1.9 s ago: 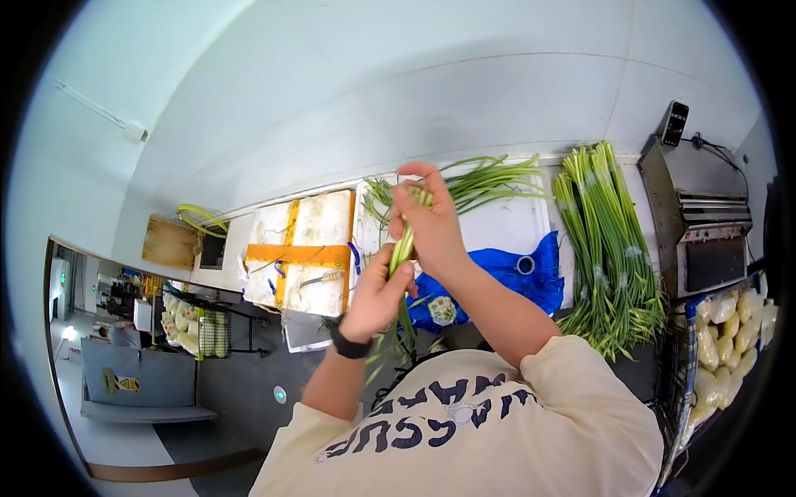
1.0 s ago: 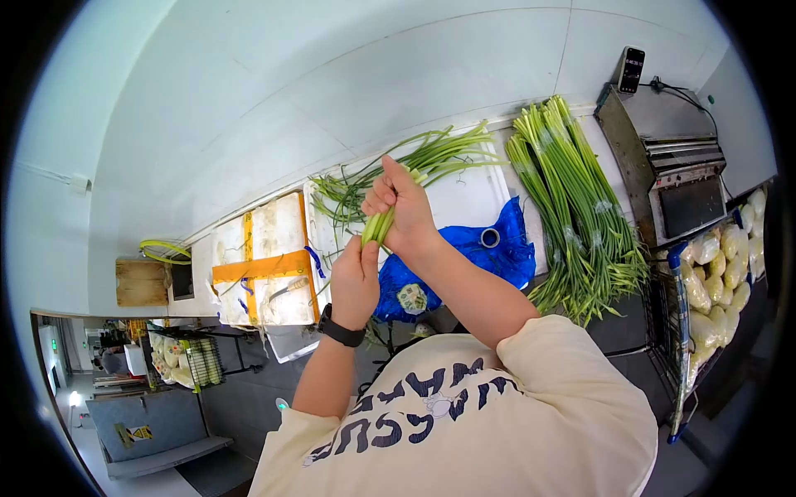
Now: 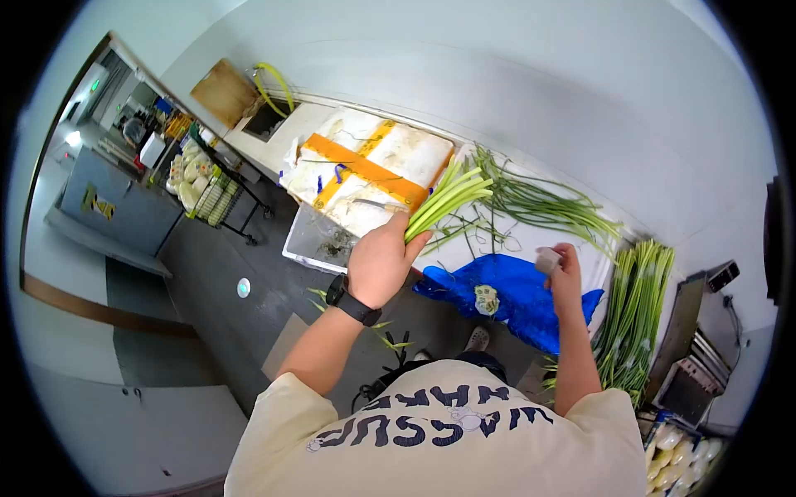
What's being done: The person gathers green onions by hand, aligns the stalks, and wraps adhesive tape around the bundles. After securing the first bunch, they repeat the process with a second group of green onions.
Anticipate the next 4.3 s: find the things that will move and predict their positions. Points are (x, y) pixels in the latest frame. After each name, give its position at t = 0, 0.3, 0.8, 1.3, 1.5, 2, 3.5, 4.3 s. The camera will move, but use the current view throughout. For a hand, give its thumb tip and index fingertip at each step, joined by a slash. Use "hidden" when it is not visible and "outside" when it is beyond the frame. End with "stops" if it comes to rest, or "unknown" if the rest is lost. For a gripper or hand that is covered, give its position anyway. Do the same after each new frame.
bunch of green onion stalks: (420, 221) (337, 252) (276, 296) (292, 286) (308, 286) (338, 284) (346, 293) (362, 288)
roll of clear adhesive tape: (547, 261) (348, 294) (250, 340) (265, 356) (309, 344) (327, 316) (358, 323) (276, 308)
left hand: (428, 235)/(403, 235) (353, 262)/(339, 253) (292, 304)/(295, 297) (305, 296)/(311, 286) (321, 296)/(326, 282) (350, 277)/(341, 259) (352, 306)/(350, 284) (358, 291)/(357, 291)
right hand: (548, 263)/(549, 246) (395, 290)/(397, 245) (328, 313)/(306, 287) (331, 315)/(328, 304) (348, 303)/(348, 290) (358, 265)/(363, 269) (381, 297)/(383, 287) (381, 306)/(338, 260)

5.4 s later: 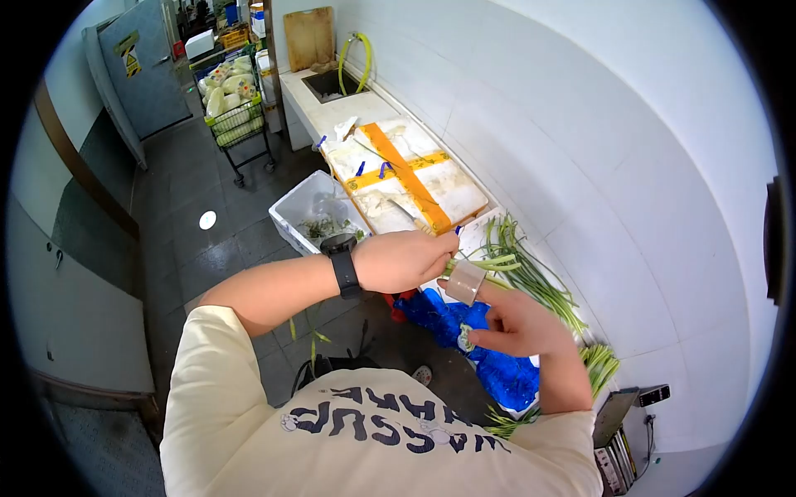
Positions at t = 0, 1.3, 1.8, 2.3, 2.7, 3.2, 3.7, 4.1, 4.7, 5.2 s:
bunch of green onion stalks: (445, 265) (466, 300) (447, 253) (455, 281) (450, 255) (433, 263) (293, 244) (364, 232) (566, 250) (552, 301)
roll of clear adhesive tape: (464, 282) (479, 271) (454, 314) (508, 260) (473, 286) (481, 281) (475, 222) (394, 253) (582, 224) (555, 292)
left hand: (445, 260)/(447, 252) (467, 291)/(459, 287) (454, 246)/(457, 240) (457, 267)/(463, 259) (471, 264)/(472, 260) (462, 280)/(470, 254) (304, 201)/(310, 221) (400, 191)/(392, 199) (533, 290)/(534, 260) (534, 307)/(521, 310)
right hand: (475, 340)/(454, 282) (465, 291)/(445, 253) (459, 353)/(425, 313) (516, 308)/(469, 277) (481, 273)/(464, 300) (456, 284)/(466, 291) (464, 229)/(462, 230) (365, 284)/(372, 269) (589, 226)/(577, 230) (568, 292)/(561, 294)

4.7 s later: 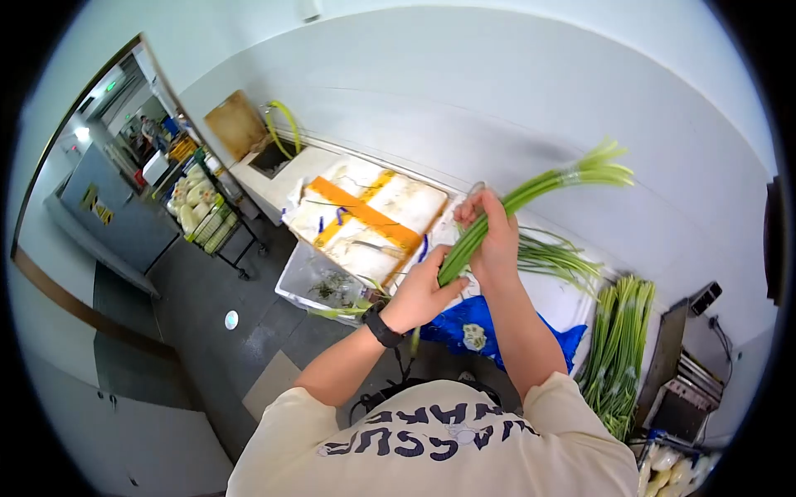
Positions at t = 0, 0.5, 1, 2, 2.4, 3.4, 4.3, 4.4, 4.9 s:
bunch of green onion stalks: (479, 230) (528, 271) (495, 295) (497, 241) (463, 210) (434, 197) (441, 212) (442, 213) (431, 202)
roll of clear adhesive tape: (476, 195) (531, 259) (509, 326) (539, 271) (486, 261) (438, 244) (443, 251) (442, 252) (451, 245)
left hand: (465, 285)/(456, 253) (506, 289)/(495, 297) (477, 307)/(464, 308) (488, 260)/(487, 264) (454, 235)/(465, 203) (422, 237)/(439, 219) (425, 250)/(446, 224) (426, 257)/(446, 232) (428, 262)/(433, 229)
right hand: (486, 193)/(475, 205) (546, 252)/(537, 258) (499, 328)/(496, 330) (526, 284)/(519, 265) (470, 285)/(460, 273) (433, 273)/(422, 258) (444, 259)/(437, 273) (446, 256)/(440, 273) (447, 260)/(443, 259)

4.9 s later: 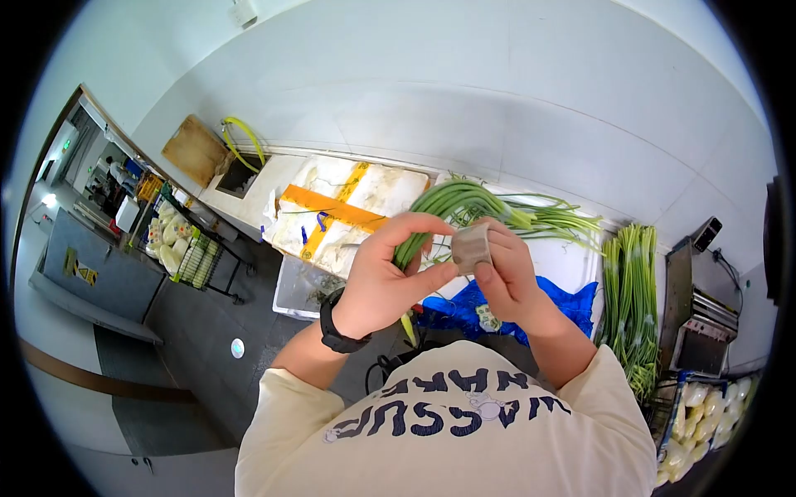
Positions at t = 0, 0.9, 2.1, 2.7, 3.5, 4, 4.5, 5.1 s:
bunch of green onion stalks: (438, 201) (449, 220) (455, 216) (450, 203) (455, 223) (468, 230) (476, 227) (478, 239)
roll of clear adhesive tape: (471, 248) (479, 244) (483, 244) (488, 237) (483, 251) (484, 278) (497, 274) (491, 274)
left hand: (449, 272)/(446, 234) (447, 260)/(452, 245) (453, 259)/(456, 244) (444, 238)/(452, 226) (454, 262)/(454, 251) (452, 266)/(454, 257) (463, 263)/(464, 253) (467, 273)/(463, 265)
right hand: (471, 267)/(465, 265) (474, 265)/(484, 263) (478, 264)/(483, 261) (487, 261)/(471, 254) (478, 272)/(487, 268) (492, 287)/(511, 285) (505, 288)/(519, 283) (499, 292)/(511, 283)

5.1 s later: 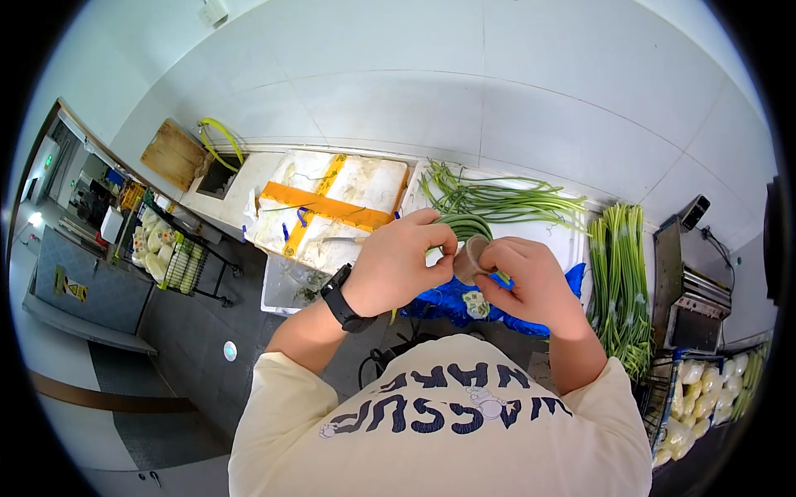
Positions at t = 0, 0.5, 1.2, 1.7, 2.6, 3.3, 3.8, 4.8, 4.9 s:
bunch of green onion stalks: (456, 225) (459, 226) (454, 221) (424, 271) (404, 311) (406, 306) (410, 302) (415, 307) (416, 306)
roll of clear adhesive tape: (471, 261) (482, 261) (492, 255) (476, 221) (411, 312) (410, 315) (411, 318) (404, 313) (401, 310)
left hand: (446, 261)/(442, 254) (443, 262)/(441, 253) (446, 252)/(449, 242) (411, 286)/(405, 289) (393, 331)/(393, 305) (391, 330)/(396, 311) (389, 331)/(400, 308) (396, 330)/(399, 313) (396, 330)/(400, 313)
right hand: (481, 279)/(493, 269) (478, 286)/(491, 262) (485, 283)/(497, 257) (481, 228)/(479, 219) (408, 322)/(416, 305) (406, 324)/(412, 311) (407, 327)/(413, 317) (412, 317)/(411, 314) (413, 313)/(411, 311)

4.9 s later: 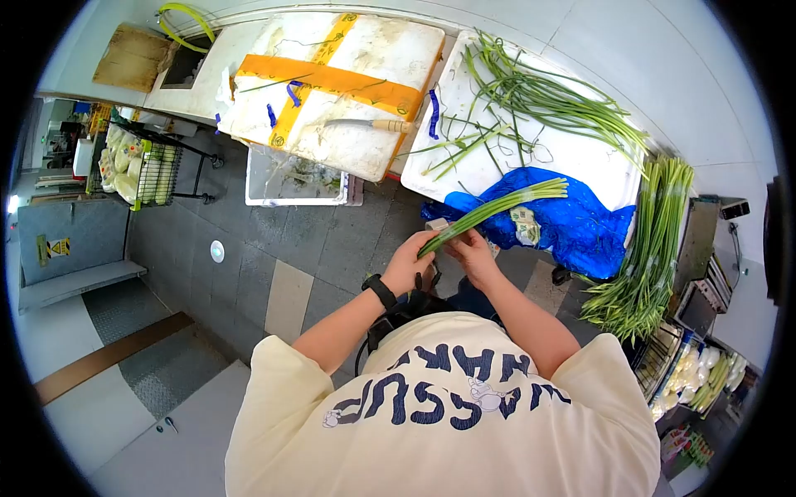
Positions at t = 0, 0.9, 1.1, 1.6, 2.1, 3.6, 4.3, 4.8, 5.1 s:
roll of clear adhesive tape: (438, 227) (445, 238) (459, 251) (432, 220) (438, 218) (441, 217) (447, 228) (441, 227) (434, 220)
left hand: (433, 257)/(439, 233) (427, 255)/(429, 238) (429, 253)/(429, 235) (435, 255)/(432, 232) (433, 253)/(436, 228) (438, 241)/(443, 225) stops
right hand: (454, 234)/(451, 229) (452, 234)/(455, 218) (465, 256)/(466, 248) (443, 234)/(439, 222) (465, 214)/(467, 199) (453, 233)/(449, 225) (452, 224)/(454, 216) (448, 239)/(444, 231) (450, 231)/(446, 220)

